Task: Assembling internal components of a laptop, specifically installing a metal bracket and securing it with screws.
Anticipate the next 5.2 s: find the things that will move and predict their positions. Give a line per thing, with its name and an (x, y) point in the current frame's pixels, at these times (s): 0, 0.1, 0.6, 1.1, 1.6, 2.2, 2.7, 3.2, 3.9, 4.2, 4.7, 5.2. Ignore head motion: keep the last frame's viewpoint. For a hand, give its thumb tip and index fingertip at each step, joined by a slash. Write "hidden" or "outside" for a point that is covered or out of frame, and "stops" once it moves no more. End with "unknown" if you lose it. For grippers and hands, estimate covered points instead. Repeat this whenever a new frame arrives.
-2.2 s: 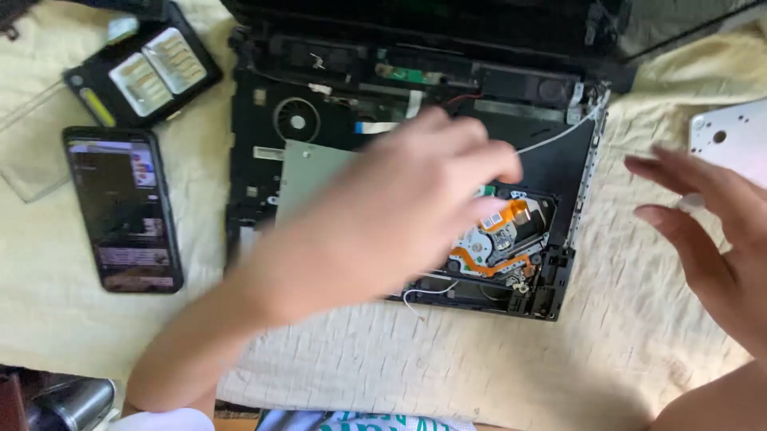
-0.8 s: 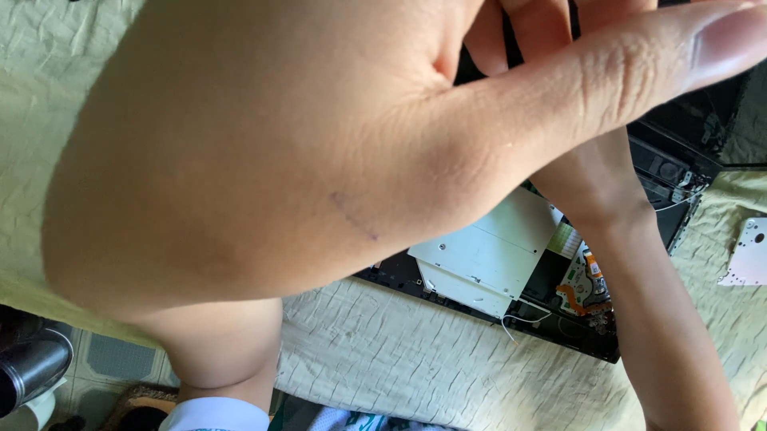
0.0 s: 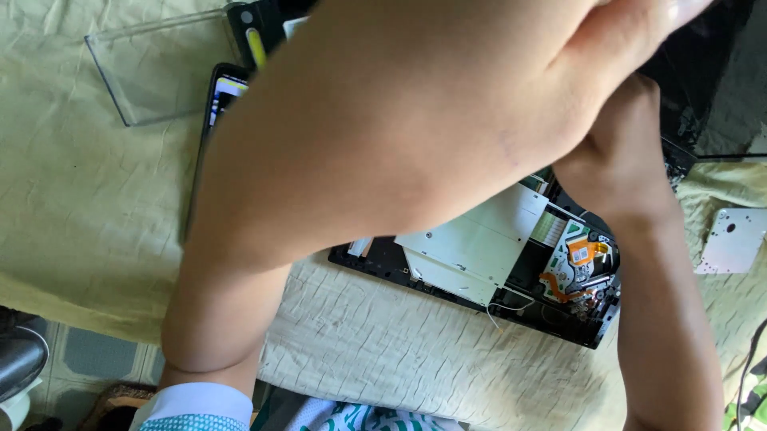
white precision screwdriver: hidden (620, 110) (752, 257) outside outside outside outside (760, 288) outside outside (672, 243) (647, 232)
tiny screw: hidden hidden hidden hidden hidden (754, 171) outside outside (749, 269) (758, 226) hidden hidden
left hand: (333, 102)/(342, 93) (338, 97)/(348, 88) (392, 120)/(404, 113) (456, 144)/(466, 138) (744, 196)/outside (727, 185)/(754, 169) (752, 202)/outside (751, 220)/outside (753, 289)/outside (715, 264)/outside (639, 231)/(698, 227) (627, 245)/(668, 225)
right hand: (543, 110)/(541, 94) (579, 117)/(566, 90) (712, 252)/(709, 224) outside outside outside outside/(747, 253) (762, 306)/outside outside outside (650, 236)/(670, 226) (630, 229)/(649, 223)

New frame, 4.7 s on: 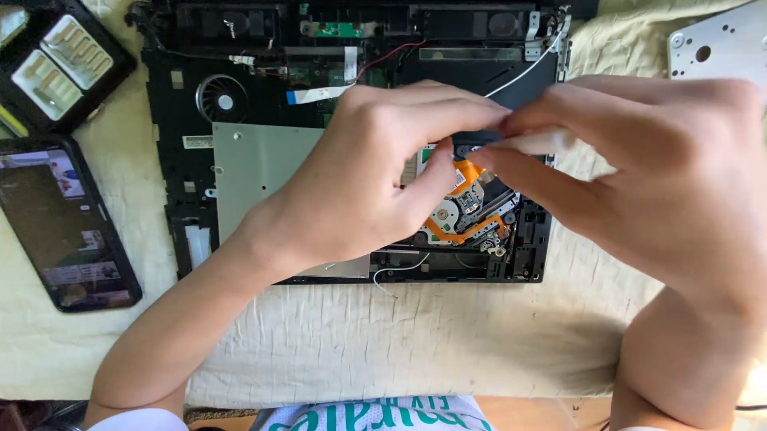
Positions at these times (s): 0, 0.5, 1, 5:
left hand: (445, 155)/(507, 122) (481, 167)/(503, 125) (478, 163)/(492, 135) (496, 153)/(501, 120)

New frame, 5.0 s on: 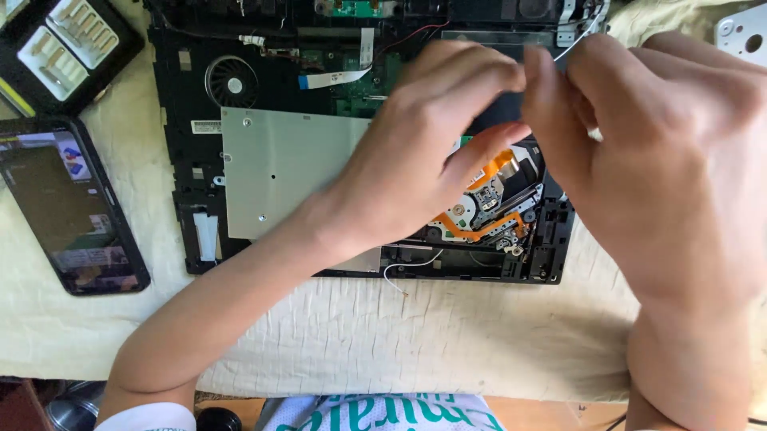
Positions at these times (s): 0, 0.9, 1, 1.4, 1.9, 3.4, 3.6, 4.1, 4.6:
white precision screwdriver: hidden (652, 156) (600, 195) (522, 246) (514, 256) (532, 245) (558, 245) (671, 202) hidden
perforated silver metal plate: (743, 34) (743, 34) (743, 34) (743, 34) (743, 34) (743, 34) (743, 34) (743, 34) (750, 69)
left hand: (524, 131)/(533, 93) (435, 238)/(451, 192) (438, 241)/(453, 195) (438, 237)/(453, 190) (428, 234)/(453, 193) (415, 229)/(453, 195) (406, 227)/(452, 196) (430, 242)/(450, 206) (436, 248)/(450, 206)

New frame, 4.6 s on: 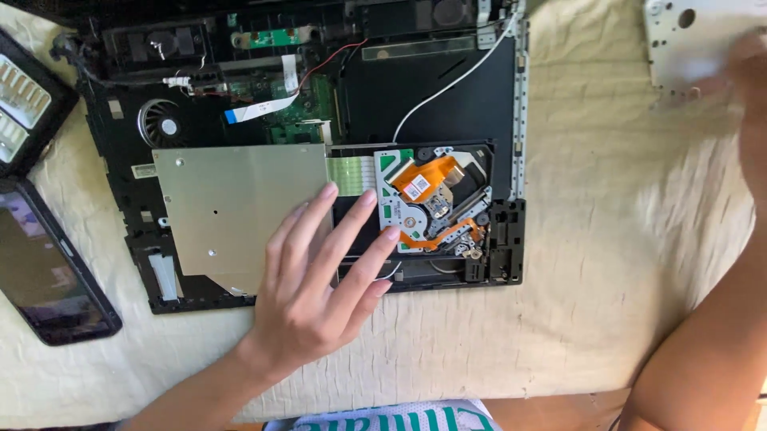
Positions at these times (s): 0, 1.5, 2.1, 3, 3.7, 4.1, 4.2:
white precision screwdriver: hidden (595, 160) (547, 194) (534, 207) stops
perforated silver metal plate: (701, 42) (442, 196) (434, 205) (427, 212) stops
left hand: (389, 271)/(393, 229) (389, 242)/(396, 241) (378, 217)/(374, 210) (372, 199)/(355, 206) (394, 209)/(361, 202) stops
right hand: (743, 68)/(719, 64) (529, 152)/(518, 120) (497, 206)/(500, 214) (471, 212)/(496, 218) (461, 217)/(497, 211) (461, 219)/(504, 166) (457, 224)/(481, 160)

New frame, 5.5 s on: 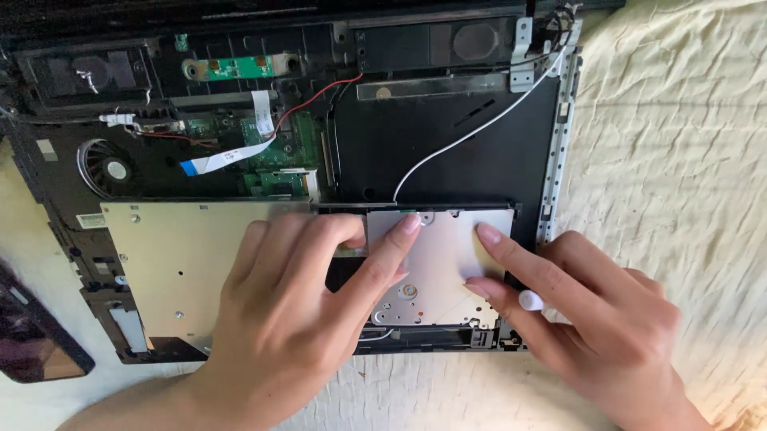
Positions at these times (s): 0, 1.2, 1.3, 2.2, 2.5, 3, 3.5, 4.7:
white precision screwdriver: (532, 300) (536, 304) (534, 305) (536, 311) (534, 312) (535, 316) (542, 312) (537, 316)
left hand: (390, 261)/(411, 213) (407, 272)/(414, 214) (405, 273)/(415, 216) (407, 266)/(378, 209) (403, 260)/(350, 210) (397, 268)/(373, 224) (408, 273)/(371, 223) (407, 273)/(383, 247)
right hand: (478, 278)/(489, 231) (470, 294)/(497, 226) (470, 291)/(497, 226) (479, 288)/(500, 229) (479, 288)/(500, 232) (482, 285)/(499, 233) (483, 285)/(501, 231) (484, 288)/(510, 219)

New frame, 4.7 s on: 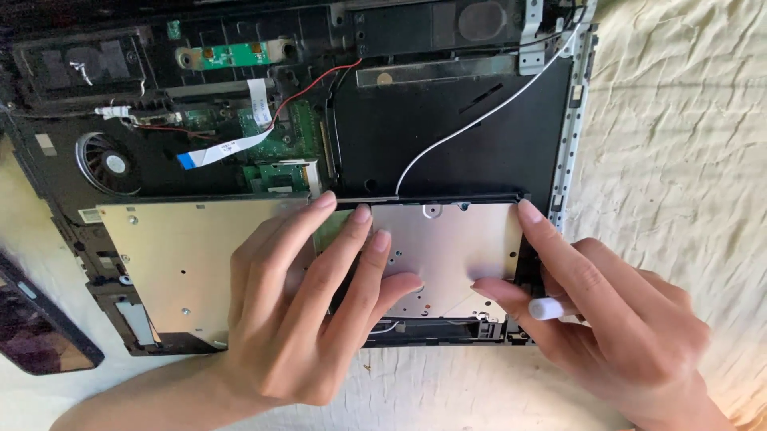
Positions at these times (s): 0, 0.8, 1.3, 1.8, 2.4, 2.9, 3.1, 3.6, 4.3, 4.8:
white precision screwdriver: (550, 309) (540, 308) (540, 309) (543, 307) (549, 305) (550, 304) (549, 305) (570, 287) stops
left hand: (412, 263)/(386, 234) (409, 258)/(393, 226) (411, 255)/(408, 223) (420, 266)/(408, 226) (426, 272)/(408, 226) (429, 268)/(411, 223) (428, 269)/(411, 225) (431, 268)/(417, 228) (432, 267)/(419, 224) (423, 268)/(435, 221)
right hand: (494, 279)/(524, 206) (492, 268)/(517, 214) (490, 270)/(516, 216) (493, 268)/(514, 216) (491, 267)/(518, 213) (491, 271)/(521, 213) (493, 270)/(518, 212) (511, 310)/(526, 216) (505, 297)/(527, 212) (503, 312)/(527, 223)

